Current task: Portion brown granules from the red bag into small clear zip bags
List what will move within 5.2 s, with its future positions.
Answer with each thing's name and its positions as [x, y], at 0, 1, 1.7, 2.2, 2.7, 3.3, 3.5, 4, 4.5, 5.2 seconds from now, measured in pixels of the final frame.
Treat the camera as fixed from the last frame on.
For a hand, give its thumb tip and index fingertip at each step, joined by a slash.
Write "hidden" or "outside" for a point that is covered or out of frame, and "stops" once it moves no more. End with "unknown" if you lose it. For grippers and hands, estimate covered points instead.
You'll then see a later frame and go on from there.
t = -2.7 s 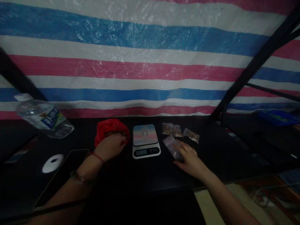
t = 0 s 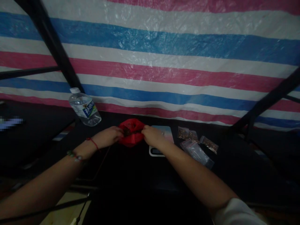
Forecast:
red plastic bag of granules: [131, 133] [134, 138] [134, 134] stops
small zip bag of granules: [183, 133] [183, 133] [182, 128] [170, 135] [164, 153] [160, 147] [160, 147] [158, 148] [160, 138] [150, 133]
right hand: [146, 134]/[144, 136] [163, 137]/[160, 134] [185, 125]/[184, 123] [172, 124]/[169, 122] [161, 143]/[163, 138] [157, 145]/[160, 150] [159, 145]/[160, 150] [161, 146]/[161, 151] [163, 141]/[164, 143] [153, 138]/[153, 134]

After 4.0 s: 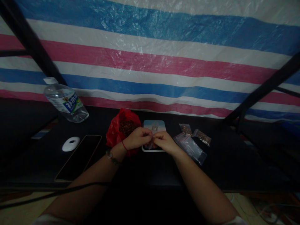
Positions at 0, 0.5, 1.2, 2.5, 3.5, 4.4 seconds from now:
small zip bag of granules: [151, 143] [152, 133] [141, 128] [125, 125] [192, 144] hidden
left hand: [152, 139]/[150, 142] [145, 135]/[142, 138] [127, 125]/[126, 131] [118, 122]/[124, 120] [133, 126]/[131, 122] [135, 122]/[135, 124]
right hand: [153, 141]/[153, 146] [155, 136]/[156, 138] [145, 133]/[145, 129] [133, 122]/[129, 124] [203, 146]/[207, 141] [187, 129]/[192, 124]

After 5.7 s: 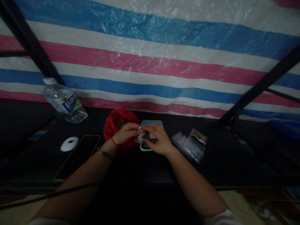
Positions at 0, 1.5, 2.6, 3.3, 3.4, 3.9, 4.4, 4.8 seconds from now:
small zip bag of granules: [143, 134] [145, 143] [141, 124] [128, 124] [127, 125] [128, 124] [140, 124] [171, 133]
left hand: [142, 132]/[140, 136] [141, 142]/[139, 145] [129, 119]/[128, 123] [120, 119]/[124, 118] [120, 118]/[124, 117] [121, 117]/[124, 111] [134, 126]/[136, 116] [138, 128]/[141, 119]
right hand: [146, 139]/[144, 132] [149, 142]/[153, 146] [146, 128]/[147, 126] [133, 122]/[130, 123] [133, 121]/[130, 122] [135, 121]/[132, 122] [147, 125]/[147, 123] [175, 137]/[178, 129]

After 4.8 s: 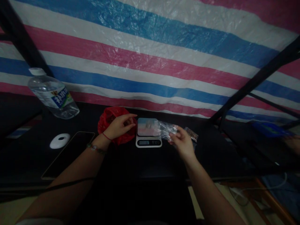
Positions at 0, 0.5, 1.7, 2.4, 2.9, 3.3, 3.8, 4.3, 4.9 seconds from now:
small zip bag of granules: [167, 131] [188, 141] [184, 140] hidden hidden hidden hidden hidden hidden
tiny clear measuring cup: [148, 126] [148, 126] [148, 126] [148, 126] [150, 125] [169, 121] [167, 120] [164, 120] [156, 125]
left hand: [135, 125]/[137, 117] [136, 126]/[138, 122] [136, 128]/[139, 125] [138, 132]/[140, 125] [139, 137]/[142, 128] [129, 127]/[126, 131] [128, 129]/[125, 122] [130, 126]/[126, 121] [126, 124]/[126, 122]
right hand: [170, 134]/[173, 127] [190, 147]/[192, 139] [183, 145]/[186, 132] [171, 133]/[172, 122] [150, 127]/[148, 120] [166, 122]/[169, 113] [165, 122]/[166, 114] [161, 123]/[163, 115] [155, 127]/[157, 117]

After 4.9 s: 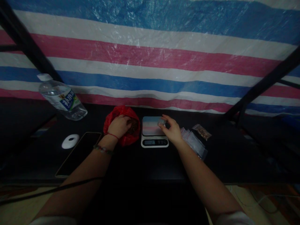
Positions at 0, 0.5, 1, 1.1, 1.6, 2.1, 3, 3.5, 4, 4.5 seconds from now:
small zip bag of granules: [202, 132] [202, 132] [200, 129] [200, 129] [147, 132] [144, 135] [146, 138] [147, 130] stops
left hand: [131, 123]/[131, 121] [128, 121]/[130, 119] [132, 118]/[132, 117] [132, 118]/[132, 117] [142, 130]/[141, 134] [143, 132]/[141, 135] [146, 138]/[142, 140] [141, 131]/[140, 134] [141, 131]/[140, 135] [139, 130]/[137, 133]
right hand: [160, 125]/[162, 115] [161, 124]/[163, 115] [199, 130]/[201, 127] [198, 128]/[200, 123] [144, 138]/[141, 123] [142, 140]/[148, 141] [147, 139]/[148, 145] [154, 131]/[157, 138] [151, 132]/[149, 133] [149, 132]/[149, 121]

